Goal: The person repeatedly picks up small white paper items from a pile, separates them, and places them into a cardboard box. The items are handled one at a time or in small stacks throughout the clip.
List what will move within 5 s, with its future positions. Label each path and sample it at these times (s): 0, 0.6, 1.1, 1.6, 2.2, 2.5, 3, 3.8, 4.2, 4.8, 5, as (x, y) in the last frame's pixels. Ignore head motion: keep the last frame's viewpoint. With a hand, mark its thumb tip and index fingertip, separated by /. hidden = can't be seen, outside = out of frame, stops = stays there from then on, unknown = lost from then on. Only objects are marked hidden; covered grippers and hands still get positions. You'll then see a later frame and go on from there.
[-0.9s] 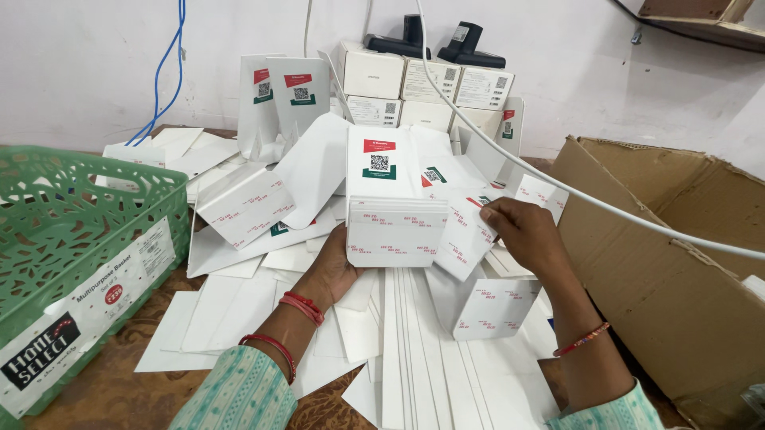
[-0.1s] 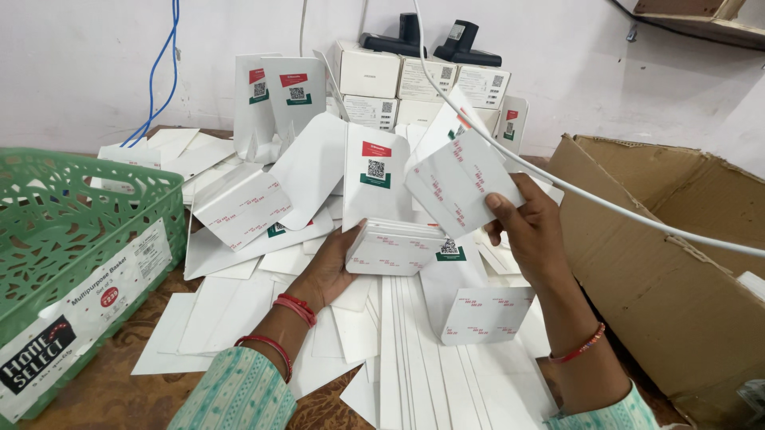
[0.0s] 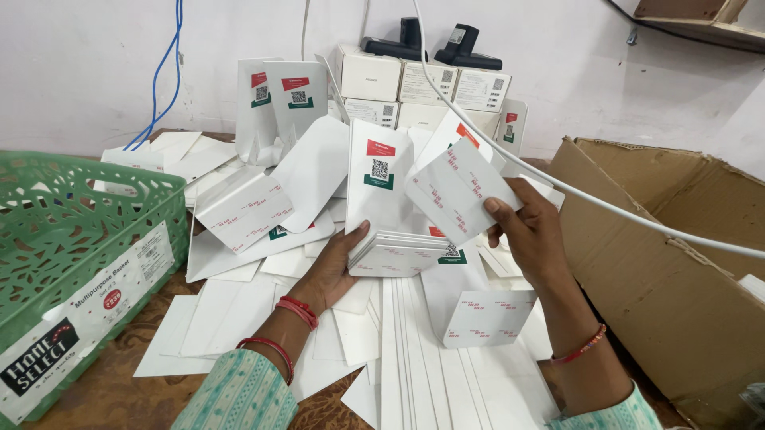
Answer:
stack of white QR code stands: (387, 217) (393, 233) (397, 221) (403, 229) (422, 243) (421, 260) (409, 231) outside outside hidden hidden
white QR code stand: (455, 177) (402, 185) hidden hidden hidden hidden hidden hidden hidden hidden hidden
white QR code stand: (472, 301) (472, 301) (472, 301) (473, 312) (479, 194) (427, 207) hidden hidden hidden hidden hidden
left hand: (366, 223)/(377, 226) (353, 217)/(375, 219) (371, 229)/(391, 232) (379, 234)/(397, 237) (392, 236)/(412, 252) (381, 235)/(401, 241) (385, 241)/(402, 245) (730, 295)/(702, 243) outside outside (611, 282)/(601, 241)
right hand: (487, 199)/(486, 187) (451, 231)/(445, 226) (446, 263)/(439, 250) (492, 310)/(473, 291) (519, 194)/(514, 191) (482, 227)/(452, 217) (410, 268)/(424, 241) outside outside (700, 208)/(710, 214) (576, 182)/(583, 182)

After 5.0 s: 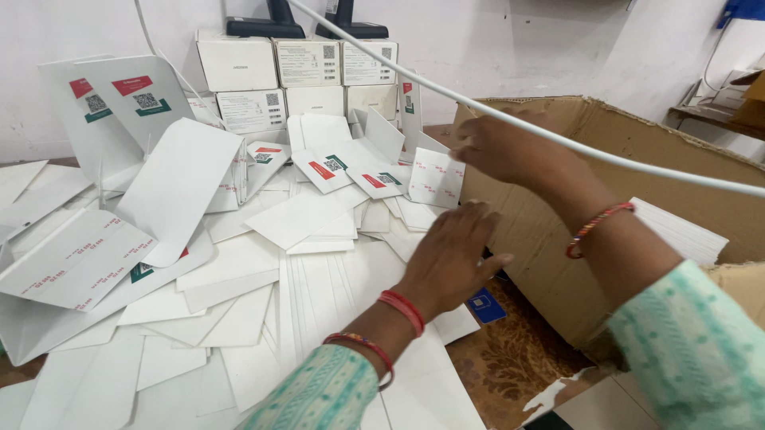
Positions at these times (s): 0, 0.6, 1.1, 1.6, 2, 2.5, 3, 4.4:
white QR code stand: (410, 110) (410, 110) (410, 110) (400, 103) (359, 99) (364, 109) (375, 144) (369, 129)
white QR code stand: (342, 159) (342, 159) (342, 156) (343, 163) (334, 173) (304, 203) (290, 217) (297, 168)
left hand: (508, 256)/(495, 213) (373, 180)/(359, 161) (364, 185)/(351, 173) (373, 204)/(360, 182) (369, 222)/(355, 199) (318, 260)/(303, 241) (290, 270)/(271, 247) (205, 231)/(192, 211)
right hand: (464, 155)/(474, 151) (410, 115)/(428, 99) (404, 89)/(424, 71) (405, 103)/(415, 105) (369, 100)/(381, 100) (377, 96)/(382, 106) (378, 152)/(398, 123) (300, 176)/(310, 166)

